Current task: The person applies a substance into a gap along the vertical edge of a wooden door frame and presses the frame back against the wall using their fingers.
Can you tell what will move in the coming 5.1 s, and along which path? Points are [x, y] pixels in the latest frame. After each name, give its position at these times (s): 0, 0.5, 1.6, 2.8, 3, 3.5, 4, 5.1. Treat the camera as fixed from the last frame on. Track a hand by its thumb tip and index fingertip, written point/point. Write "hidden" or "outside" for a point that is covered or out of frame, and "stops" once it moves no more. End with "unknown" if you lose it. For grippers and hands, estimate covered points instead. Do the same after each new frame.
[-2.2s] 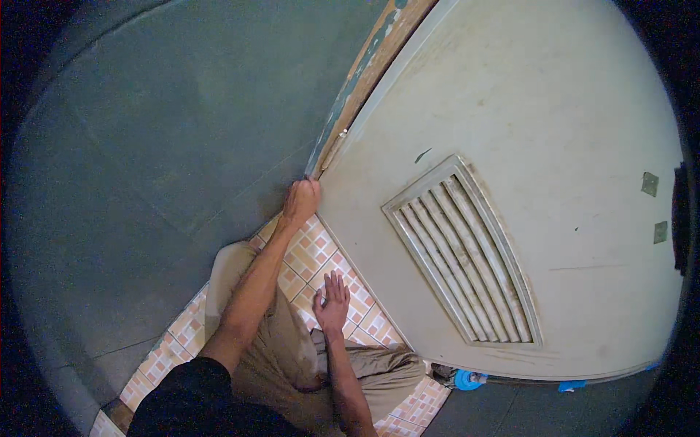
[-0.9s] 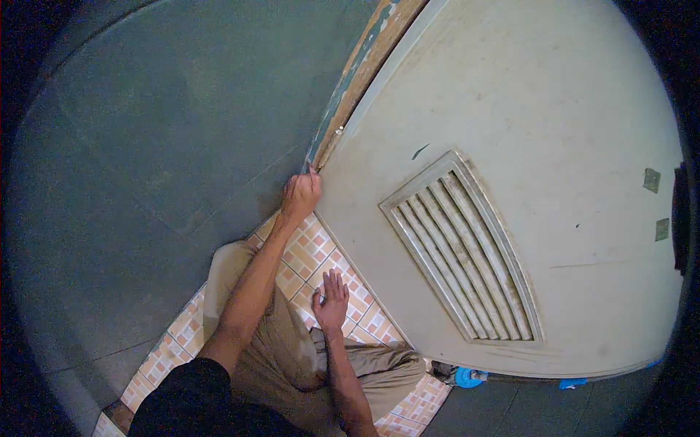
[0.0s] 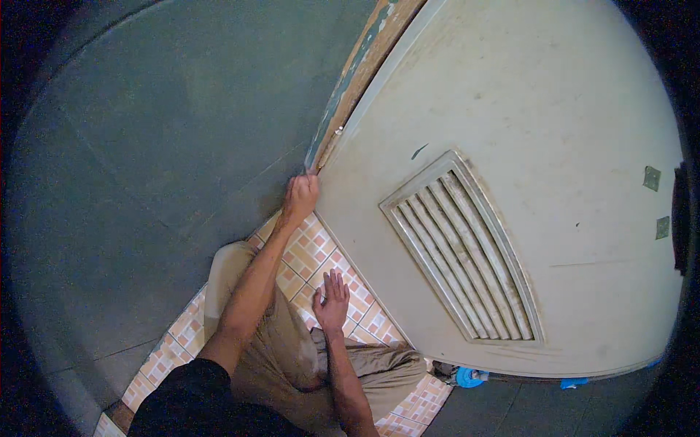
left hand: [312, 181]/[310, 175] [313, 183]/[307, 189] [310, 184]/[310, 186] [311, 183]/[310, 188] [312, 183]/[310, 190] [308, 184]/[308, 186] [313, 182]/[311, 186] [313, 175]/[308, 193]

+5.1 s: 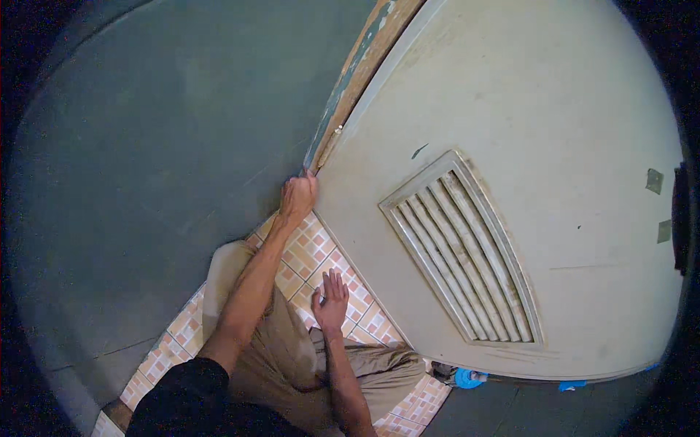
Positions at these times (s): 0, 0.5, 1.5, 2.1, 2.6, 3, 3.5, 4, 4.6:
left hand: [312, 174]/[308, 191] [313, 174]/[307, 189] [312, 180]/[312, 181] [308, 183]/[305, 188] [316, 183]/[314, 187] [313, 183]/[312, 187] [311, 180]/[310, 184] [310, 178]/[308, 176] [308, 178]/[306, 185]

